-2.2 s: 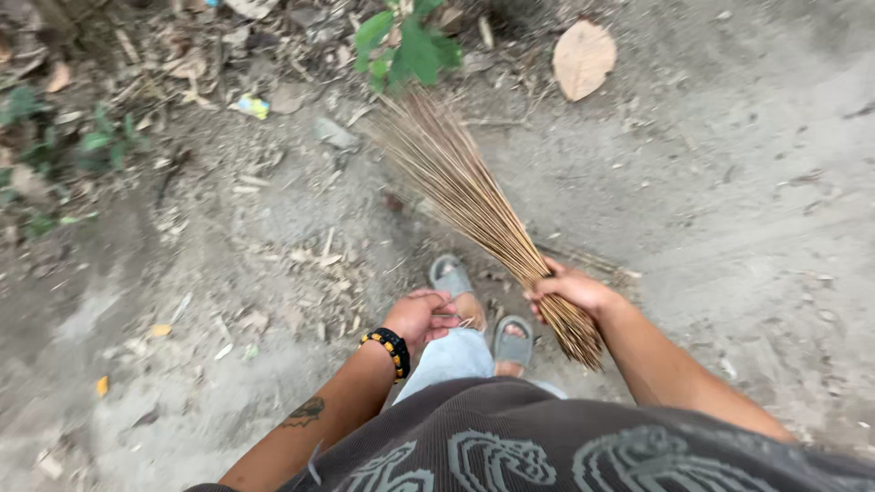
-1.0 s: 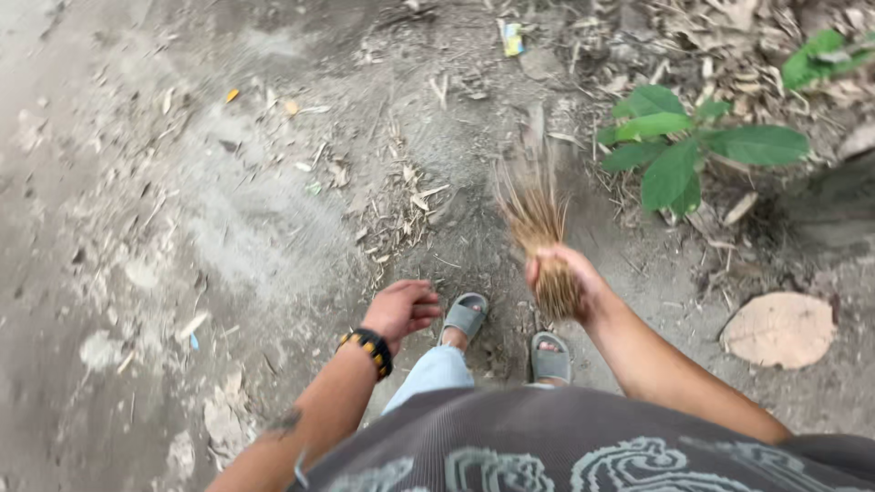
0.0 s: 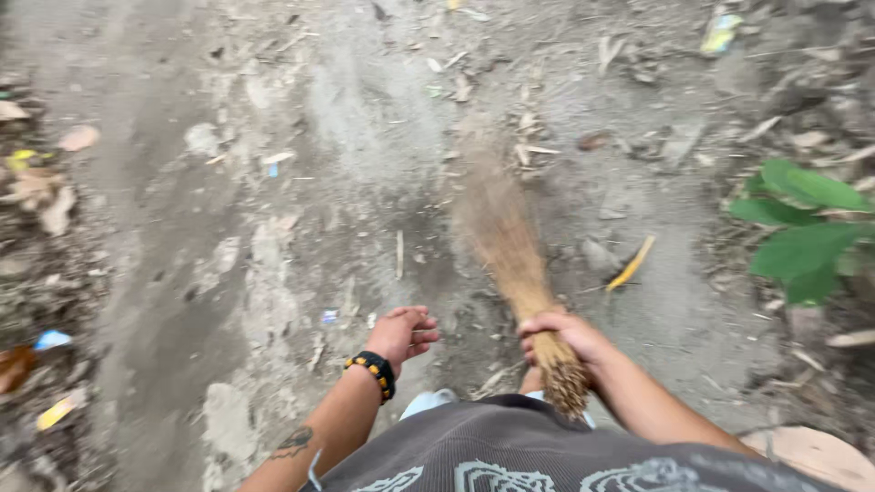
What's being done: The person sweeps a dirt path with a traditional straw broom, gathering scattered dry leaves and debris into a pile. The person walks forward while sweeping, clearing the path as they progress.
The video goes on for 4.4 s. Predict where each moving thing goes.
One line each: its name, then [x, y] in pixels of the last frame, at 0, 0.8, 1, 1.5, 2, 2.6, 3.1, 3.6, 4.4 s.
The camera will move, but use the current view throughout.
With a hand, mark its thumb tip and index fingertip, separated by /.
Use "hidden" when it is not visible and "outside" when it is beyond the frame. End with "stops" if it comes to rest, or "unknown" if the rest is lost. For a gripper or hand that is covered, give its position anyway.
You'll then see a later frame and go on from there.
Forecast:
straw broom: [522, 280] [423, 181] [259, 213] [452, 100] [281, 78] outside outside outside outside
left hand: [418, 312]/[425, 309] [317, 228]/[324, 232] [272, 232]/[277, 232] [243, 223]/[250, 225] [278, 86]/[284, 91] [303, 7]/[310, 11] outside outside outside
right hand: [531, 323]/[527, 324] [424, 215]/[423, 223] [276, 221]/[276, 232] [439, 79]/[438, 88] [288, 79]/[291, 92] outside outside outside outside

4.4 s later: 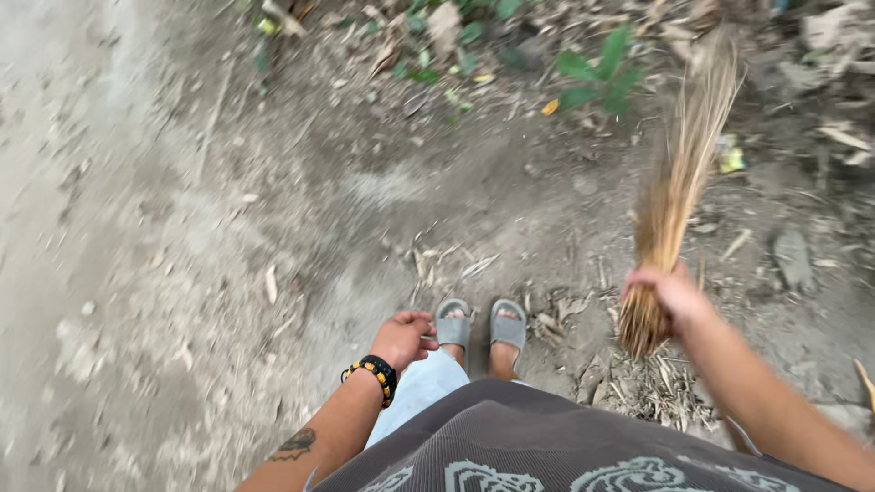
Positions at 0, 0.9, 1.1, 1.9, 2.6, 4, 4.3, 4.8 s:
straw broom: [673, 212] outside outside outside outside outside outside outside
small orange leaf: [550, 107] [594, 119] [594, 119] hidden hidden hidden hidden hidden
left hand: [428, 322]/[432, 316] [722, 354]/[722, 358] outside/[838, 491] outside outside outside outside outside
right hand: [633, 282]/[644, 270] outside outside outside outside outside outside outside

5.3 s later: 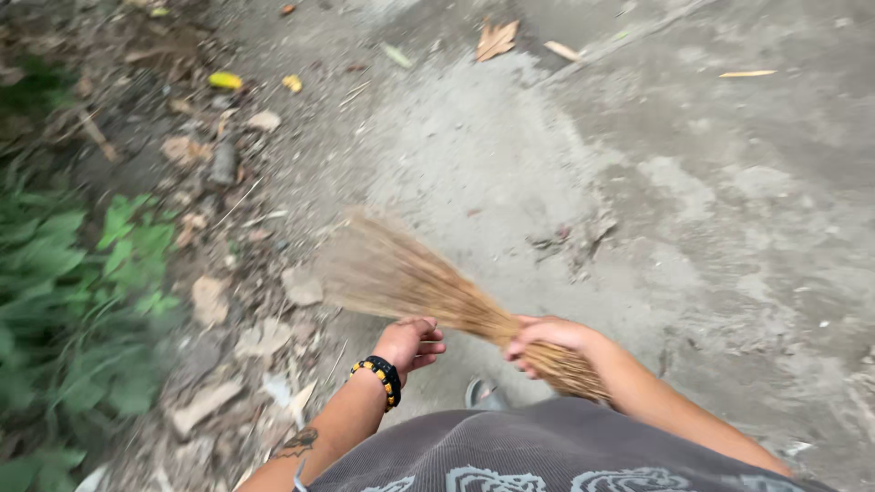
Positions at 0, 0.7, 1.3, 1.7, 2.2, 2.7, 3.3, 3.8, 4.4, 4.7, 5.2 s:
straw broom: [451, 301] [623, 101] outside outside outside outside outside outside outside outside outside
lobed brown leaf: [496, 40] [496, 40] [496, 40] [496, 40] [496, 40] outside outside [241, 53] [296, 123] [296, 123] hidden
small curled yellow leaf: [291, 83] [291, 83] [291, 83] [291, 83] [291, 83] [291, 83] [291, 83] [291, 83] outside outside hidden
left hand: [430, 320]/[436, 324] [531, 79]/[533, 85] outside/[537, 2] outside outside outside outside [304, 0]/[307, 8] outside outside outside
right hand: [519, 345]/[511, 324] [608, 128]/[603, 132] [808, 6]/[804, 26] outside/[534, 1] outside outside outside outside outside outside outside

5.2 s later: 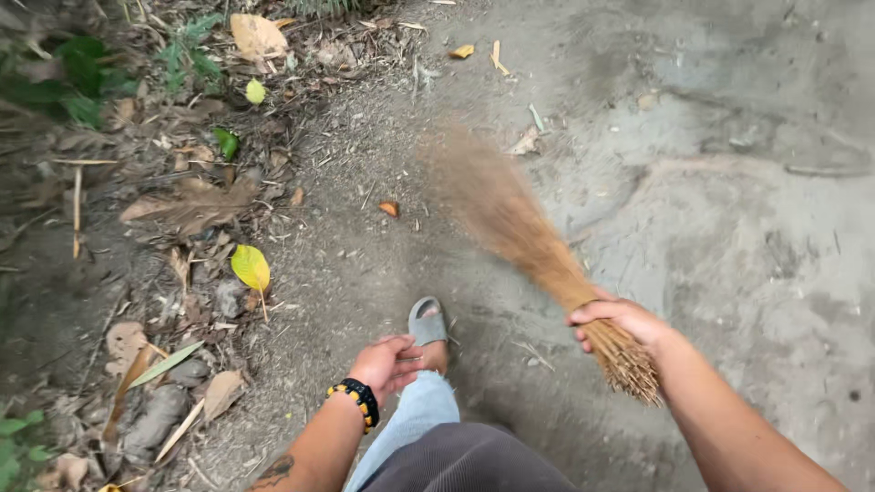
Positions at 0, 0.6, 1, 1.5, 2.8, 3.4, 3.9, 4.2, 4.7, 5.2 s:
straw broom: [540, 260] [340, 184] [597, 46] outside outside outside outside outside outside outside
left hand: [409, 338]/[414, 337] [354, 214]/[366, 220] [552, 117]/[566, 151] outside outside outside outside outside outside outside
right hand: [582, 316]/[572, 301] [414, 227]/[400, 199] [700, 185]/[677, 121] outside outside outside outside outside outside outside

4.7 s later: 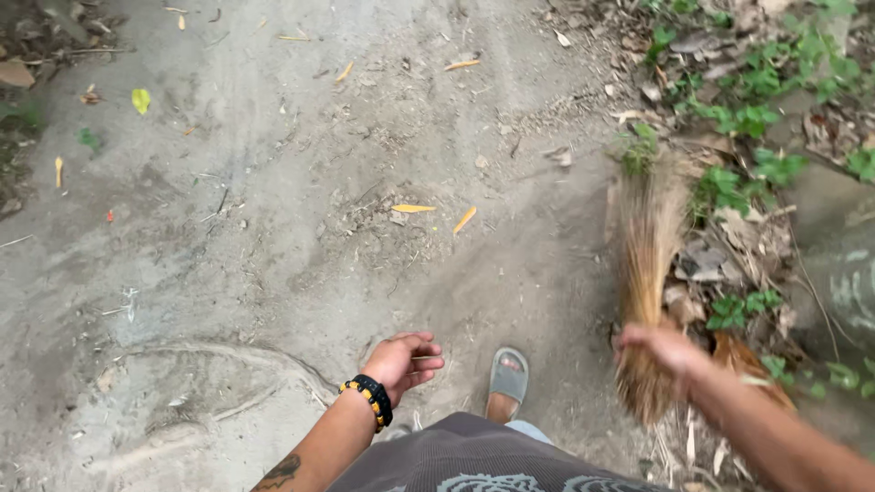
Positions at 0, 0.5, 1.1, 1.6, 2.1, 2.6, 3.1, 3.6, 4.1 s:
straw broom: [647, 294] [472, 267] [320, 238] [471, 114] [407, 98] [453, 6] outside outside outside
left hand: [418, 340]/[430, 336] [369, 295]/[378, 289] [294, 230]/[304, 229] [272, 206]/[285, 208] [307, 104]/[316, 108] [353, 30]/[362, 38] [331, 3]/[339, 11] outside outside
right hand: [622, 335]/[635, 328] [496, 273]/[499, 283] [343, 248]/[343, 259] [459, 145]/[464, 158] [437, 104]/[438, 109] [475, 26]/[474, 38] outside outside outside

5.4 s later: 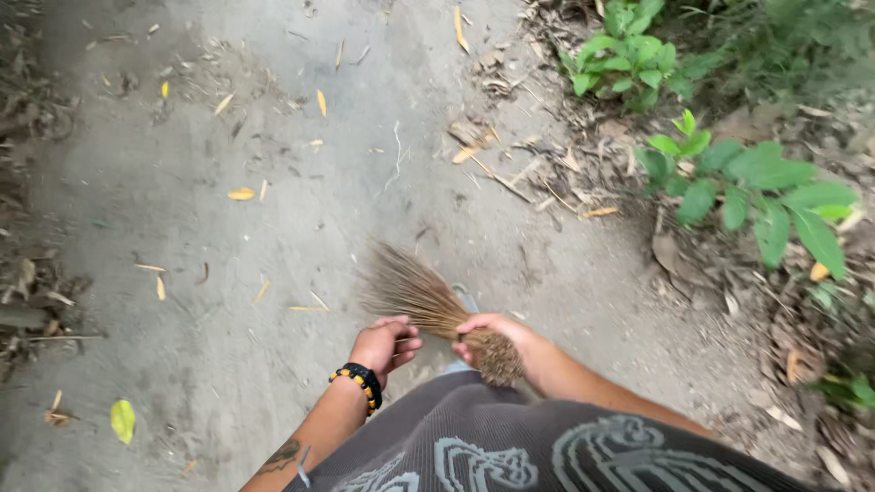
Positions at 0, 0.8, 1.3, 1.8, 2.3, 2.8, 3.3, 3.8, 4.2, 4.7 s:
straw broom: [437, 312] [433, 123] outside outside [523, 5] outside [471, 20] [225, 142] [335, 17] [113, 75]
left hand: [401, 324]/[408, 318] [373, 124]/[382, 128] [402, 65]/[408, 71] [400, 64]/[404, 73] [428, 20]/[434, 28] [405, 17]/[411, 24] [277, 175]/[286, 175] [186, 216]/[198, 217] [131, 176]/[146, 177] [80, 94]/[96, 99]
right hand: [481, 322]/[471, 332] [455, 130]/[455, 140] [501, 42]/[501, 54] outside [553, 2]/[549, 18] outside/[552, 7] [456, 39]/[467, 53] [254, 138]/[263, 141] [330, 32]/[341, 46] [152, 56]/[166, 71]

